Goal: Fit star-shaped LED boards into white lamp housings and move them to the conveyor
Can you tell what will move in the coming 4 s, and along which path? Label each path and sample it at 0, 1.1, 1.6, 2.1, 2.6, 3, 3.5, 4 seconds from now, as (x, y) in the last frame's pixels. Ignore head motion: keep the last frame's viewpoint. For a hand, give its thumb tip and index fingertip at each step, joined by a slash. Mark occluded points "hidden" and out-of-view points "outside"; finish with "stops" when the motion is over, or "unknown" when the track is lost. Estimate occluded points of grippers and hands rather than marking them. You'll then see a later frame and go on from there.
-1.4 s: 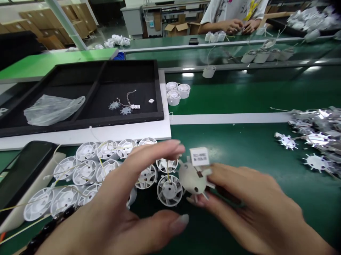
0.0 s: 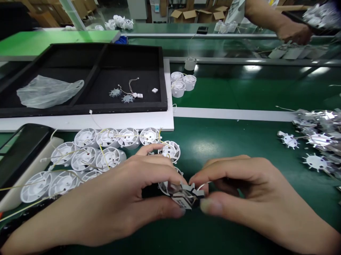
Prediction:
star-shaped LED board with wire: (188, 195) (203, 152) (199, 178) (206, 163) (205, 162) (189, 174) (192, 174) (201, 171)
white round lamp housing: (168, 184) (168, 184) (168, 184) (190, 174) (189, 174) (189, 174) (191, 174) (200, 173)
left hand: (179, 202)/(186, 200) (158, 216)/(173, 202) (160, 195)/(187, 190) (189, 181)/(184, 187) (185, 188)/(180, 196) (182, 185)/(171, 200) (180, 182)/(191, 178) (181, 184)/(185, 184)
right hand: (188, 203)/(188, 199) (196, 158)/(207, 162) (204, 169)/(209, 184) (207, 162)/(215, 178) (200, 162)/(216, 175) (191, 169)/(209, 185) (198, 172)/(204, 180) (215, 167)/(214, 177)

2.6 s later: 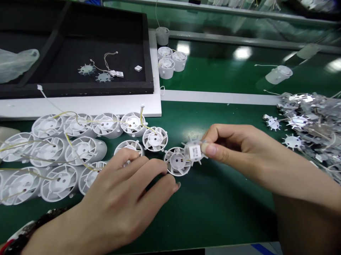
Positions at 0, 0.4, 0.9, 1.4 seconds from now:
star-shaped LED board with wire: (193, 148) (177, 162) (180, 161) (189, 158)
white round lamp housing: (177, 161) (177, 161) (179, 162) (188, 159)
left hand: (170, 177)/(166, 186) (168, 175)/(157, 190) (166, 171)/(178, 165) (167, 173)/(172, 173)
right hand: (188, 148)/(204, 161) (179, 156)/(197, 171) (186, 159)/(192, 166) (203, 152)/(202, 162)

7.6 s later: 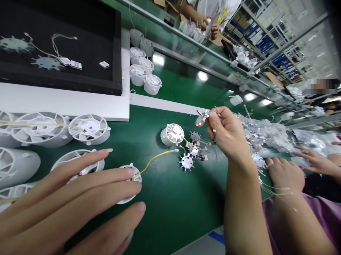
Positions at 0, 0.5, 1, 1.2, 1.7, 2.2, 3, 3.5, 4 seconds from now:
star-shaped LED board with wire: (202, 118) (213, 129) (223, 119) (228, 118) (237, 112) (205, 168) (136, 195) (125, 189) (126, 184)
white round lamp housing: hidden hidden (124, 184) (124, 184) (124, 184) hidden hidden (127, 193) (128, 188)
right hand: (206, 109)/(208, 119) (217, 124)/(218, 130) (235, 116)/(226, 122) (236, 111)/(228, 120) (252, 100)/(236, 114) (212, 156)/(223, 178) (151, 180)/(152, 199) (135, 175)/(142, 200) (141, 170)/(151, 183)

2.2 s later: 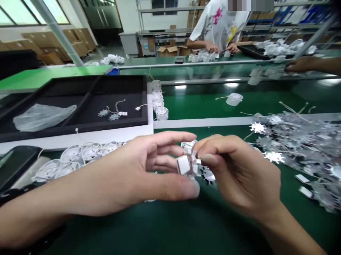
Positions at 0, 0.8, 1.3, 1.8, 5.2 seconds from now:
star-shaped LED board with wire: (191, 163) (157, 185) (152, 186) (154, 186) (159, 154)
white round lamp housing: hidden hidden (153, 192) (155, 189) (159, 157)
star-shaped LED board with wire: (218, 149) (218, 149) (218, 149) (218, 149) (144, 172)
left hand: (198, 195)/(200, 137) (157, 185)/(159, 168) (144, 192)/(154, 175) (149, 187)/(152, 174) (127, 170)/(133, 153)
right hand: (197, 155)/(200, 168) (162, 176)/(165, 191) (157, 178)/(162, 197) (164, 177)/(171, 187) unknown

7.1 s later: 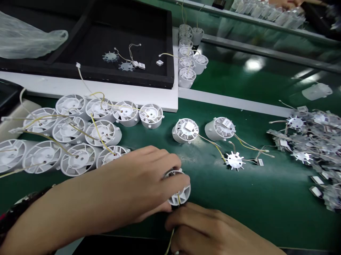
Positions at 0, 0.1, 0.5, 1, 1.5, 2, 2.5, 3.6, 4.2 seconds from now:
star-shaped LED board with wire: hidden (173, 250) (195, 233) (242, 196) (188, 183) (188, 181) (188, 181) (200, 170) (184, 178)
white round lamp housing: (177, 188) (179, 180) (186, 187) (192, 185) (185, 183) (187, 181) (188, 181) (197, 170) (190, 189)
left hand: (163, 190)/(174, 188) (168, 188)/(174, 173) (175, 185)/(191, 180) (212, 215)/(215, 170) (183, 195)/(189, 176) (187, 187)/(193, 174) (197, 193)/(195, 179) (173, 176)/(199, 169) (194, 186)/(204, 170)

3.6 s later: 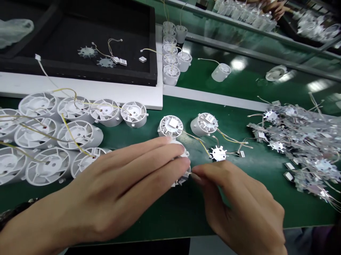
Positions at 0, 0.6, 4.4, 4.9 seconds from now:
star-shaped LED board with wire: (181, 166) (166, 176) hidden hidden
white round lamp housing: (177, 166) (168, 186) hidden hidden
left hand: (154, 176)/(179, 165) (173, 184)/(184, 166) unknown

